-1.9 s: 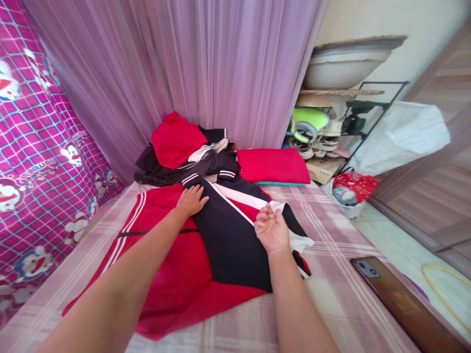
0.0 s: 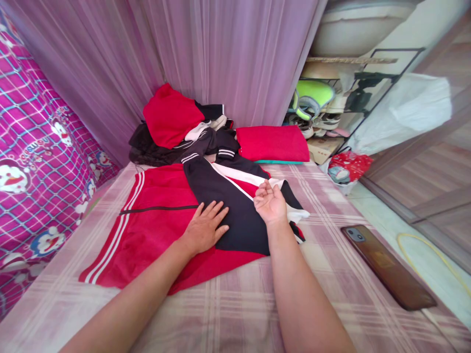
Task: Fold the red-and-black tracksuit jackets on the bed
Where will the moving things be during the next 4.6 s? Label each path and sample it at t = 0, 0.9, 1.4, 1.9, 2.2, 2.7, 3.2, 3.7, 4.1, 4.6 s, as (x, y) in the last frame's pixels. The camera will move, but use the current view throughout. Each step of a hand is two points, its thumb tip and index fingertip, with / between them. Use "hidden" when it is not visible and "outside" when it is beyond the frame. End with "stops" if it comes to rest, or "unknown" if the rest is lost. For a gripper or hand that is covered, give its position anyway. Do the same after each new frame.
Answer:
left hand: (226, 225)/(228, 209) (225, 231)/(227, 214) (226, 231)/(225, 213) (225, 231)/(226, 214) (225, 231)/(225, 214) (226, 232)/(226, 215) (213, 228)/(217, 218) (204, 228)/(208, 220) stops
right hand: (273, 183)/(268, 181) (253, 181)/(245, 185) (240, 212)/(234, 204) (275, 213)/(269, 212) (296, 212)/(289, 208) (275, 215)/(268, 214) (276, 216)/(270, 215) (278, 206)/(285, 195) (263, 219)/(264, 202) (260, 217)/(265, 201)

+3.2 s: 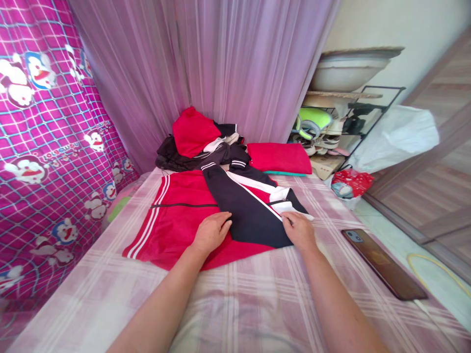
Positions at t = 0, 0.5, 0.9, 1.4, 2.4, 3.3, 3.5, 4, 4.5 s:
right hand: (284, 217)/(278, 216) (285, 209)/(291, 200) (272, 219)/(273, 204) (270, 217)/(273, 204) (277, 210)/(273, 204) (271, 217)/(270, 214) (282, 217)/(280, 217) (273, 201)/(271, 200) (264, 191)/(264, 191)

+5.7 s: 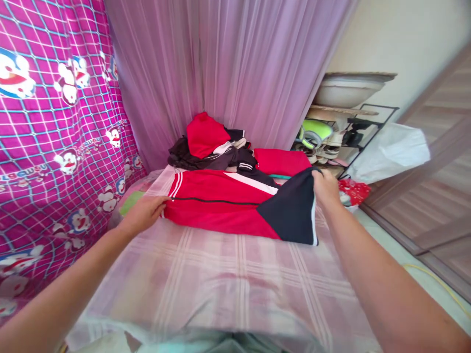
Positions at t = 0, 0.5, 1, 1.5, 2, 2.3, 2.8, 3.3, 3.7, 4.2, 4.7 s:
right hand: (314, 171)/(309, 170) (305, 206)/(304, 210) (304, 214)/(300, 216) (309, 229)/(308, 222) (314, 230)/(310, 229) (285, 219)/(280, 219) (282, 221)/(277, 221) (248, 222)/(244, 211) (256, 234)/(252, 219) (275, 230)/(270, 220) (302, 203)/(300, 203)

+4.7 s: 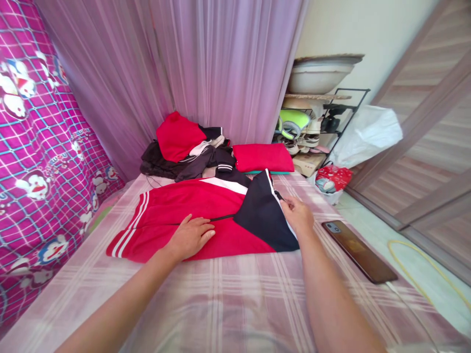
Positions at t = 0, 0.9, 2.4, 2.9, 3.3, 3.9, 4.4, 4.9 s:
left hand: (214, 231)/(216, 229) (238, 175)/(239, 181) (159, 241)/(169, 239) (203, 210)/(206, 209) (227, 200)/(227, 205) (198, 212)/(200, 208) (153, 231)/(155, 220) (148, 229)/(154, 223)
right hand: (281, 201)/(280, 200) (275, 209)/(267, 209) (289, 237)/(282, 238) (275, 238)/(279, 242) (284, 236)/(283, 241) (289, 226)/(283, 224) (267, 232)/(261, 232) (266, 229)/(261, 230)

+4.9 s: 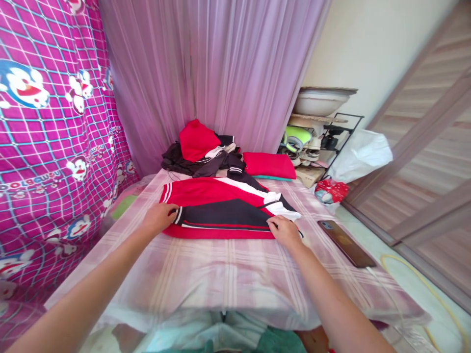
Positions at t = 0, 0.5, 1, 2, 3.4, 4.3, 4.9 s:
left hand: (175, 210)/(178, 207) (206, 217)/(205, 208) (206, 218)/(204, 208) (202, 219)/(204, 216) stops
right hand: (271, 221)/(266, 222) (213, 212)/(215, 204) (260, 222)/(258, 212) (272, 223)/(266, 219) (274, 225)/(268, 221) (243, 203)/(244, 197) (247, 197)/(248, 193)

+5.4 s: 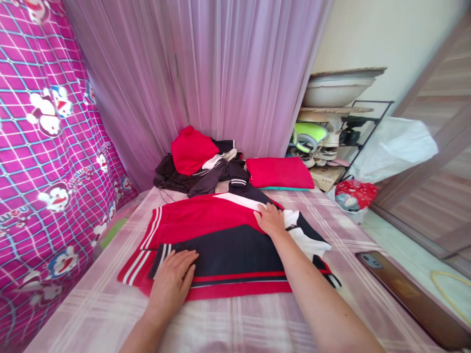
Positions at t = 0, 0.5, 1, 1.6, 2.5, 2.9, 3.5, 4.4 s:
left hand: (194, 266)/(199, 256) (194, 267)/(200, 256) (196, 260)/(200, 254) (189, 216)/(189, 216) (189, 199)/(188, 198) (215, 196)/(213, 198) (217, 190)/(216, 190) (225, 208)/(226, 199)
right hand: (255, 211)/(258, 205) (247, 215)/(245, 207) (243, 219)/(243, 214) stops

